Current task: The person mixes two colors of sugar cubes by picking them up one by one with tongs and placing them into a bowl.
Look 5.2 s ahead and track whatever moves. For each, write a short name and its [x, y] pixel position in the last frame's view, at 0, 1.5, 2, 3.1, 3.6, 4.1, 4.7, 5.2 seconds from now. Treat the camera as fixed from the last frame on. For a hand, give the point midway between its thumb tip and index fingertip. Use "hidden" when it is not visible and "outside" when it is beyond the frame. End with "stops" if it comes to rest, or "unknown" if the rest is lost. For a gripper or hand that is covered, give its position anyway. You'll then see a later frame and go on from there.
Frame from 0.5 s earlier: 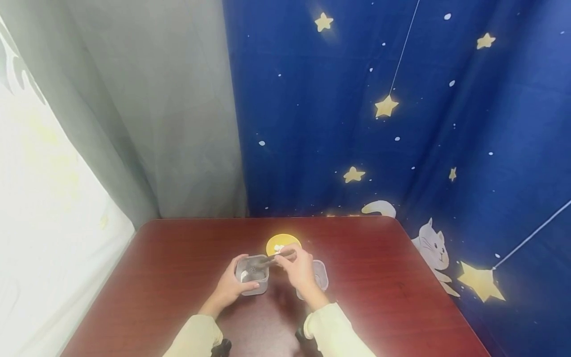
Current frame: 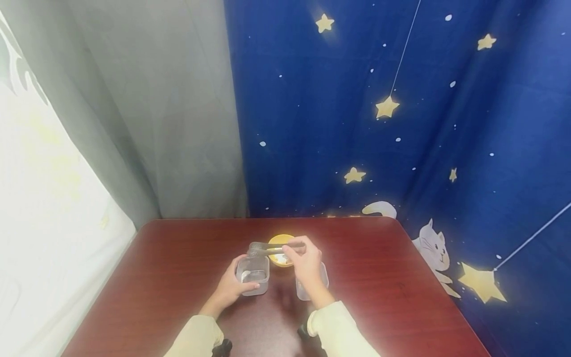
metal tongs: [276, 248] [302, 223] [306, 227] [330, 252] [336, 258] [335, 259] [328, 258] [325, 258]
right hand: [281, 246] [311, 224] [315, 229] [338, 253] [341, 258] [336, 260] [331, 264] [327, 267]

